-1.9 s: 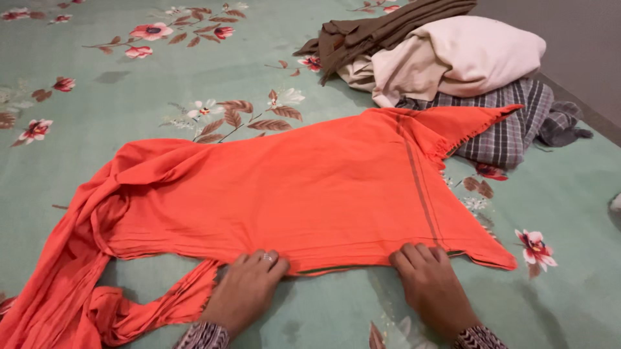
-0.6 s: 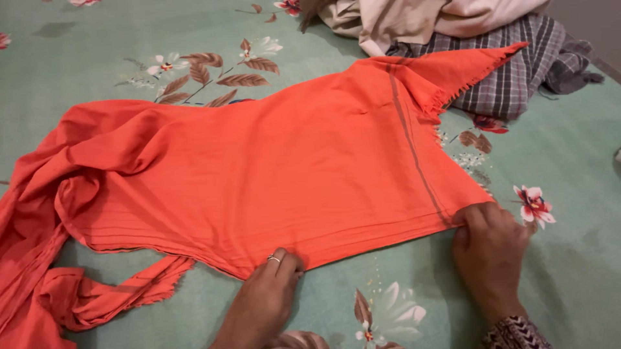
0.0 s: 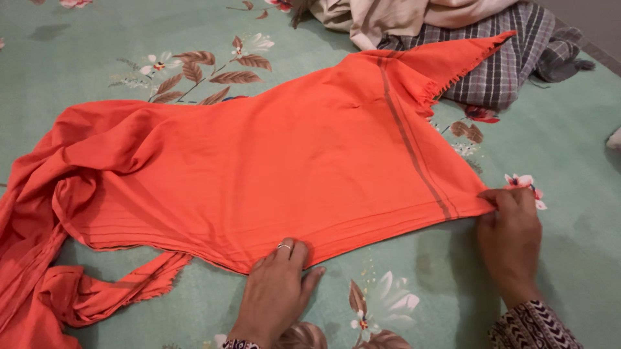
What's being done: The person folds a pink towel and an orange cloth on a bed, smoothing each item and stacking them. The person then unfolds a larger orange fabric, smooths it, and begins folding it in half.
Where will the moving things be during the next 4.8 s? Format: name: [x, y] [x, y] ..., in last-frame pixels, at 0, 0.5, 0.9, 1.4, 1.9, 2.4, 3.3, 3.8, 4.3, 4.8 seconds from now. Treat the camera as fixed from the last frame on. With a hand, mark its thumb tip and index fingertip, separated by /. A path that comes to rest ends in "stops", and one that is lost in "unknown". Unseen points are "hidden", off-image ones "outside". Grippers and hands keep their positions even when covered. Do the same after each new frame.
left hand: [318, 269]/[303, 254] [312, 277]/[312, 258] [343, 269]/[353, 248] [346, 279]/[354, 271] [307, 276]/[309, 255] [240, 284]/[237, 266] [135, 256]/[100, 250] [84, 291]/[49, 297] [189, 242]/[188, 247] [186, 282]/[181, 295]
right hand: [491, 211]/[486, 197] [520, 215]/[509, 198] [378, 236]/[382, 229] [442, 206]/[455, 223] [373, 229]/[389, 243] [410, 212]/[424, 227] [411, 213]/[422, 226] [413, 212]/[422, 225] [412, 212]/[422, 225] [387, 238]/[399, 236]

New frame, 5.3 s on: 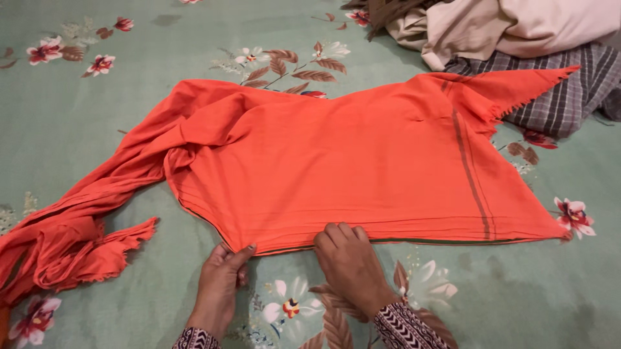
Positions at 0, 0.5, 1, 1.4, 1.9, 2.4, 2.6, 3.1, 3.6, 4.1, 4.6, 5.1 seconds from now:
left hand: [251, 247]/[240, 249] [249, 248]/[241, 249] [229, 248]/[220, 246] [224, 264]/[195, 244] [318, 269]/[322, 247] [302, 272]/[310, 252] [301, 288]/[308, 266] [294, 282]/[300, 266] [280, 284]/[289, 264] [268, 288]/[275, 269] [251, 292]/[260, 272] [254, 267]/[263, 250]
right hand: [317, 257]/[319, 246] [318, 279]/[329, 253] [364, 248]/[358, 235] [394, 259]/[392, 246] [401, 268]/[398, 255] [398, 270]/[399, 258] [396, 268]/[398, 262] [313, 262]/[323, 266] [399, 227]/[413, 241] [297, 277]/[304, 269] [348, 280]/[350, 256] [358, 279]/[346, 259]

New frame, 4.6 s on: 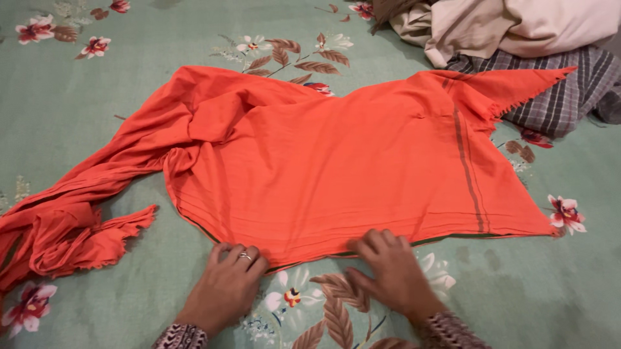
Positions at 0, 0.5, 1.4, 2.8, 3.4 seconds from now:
left hand: [253, 281]/[262, 262] [257, 257]/[265, 240] [190, 277]/[191, 255] [277, 292]/[288, 271] [273, 296]/[290, 272]
right hand: [350, 270]/[352, 247] [359, 270]/[349, 250] [398, 254]/[395, 229] [375, 259]/[372, 246] [354, 270]/[352, 241]

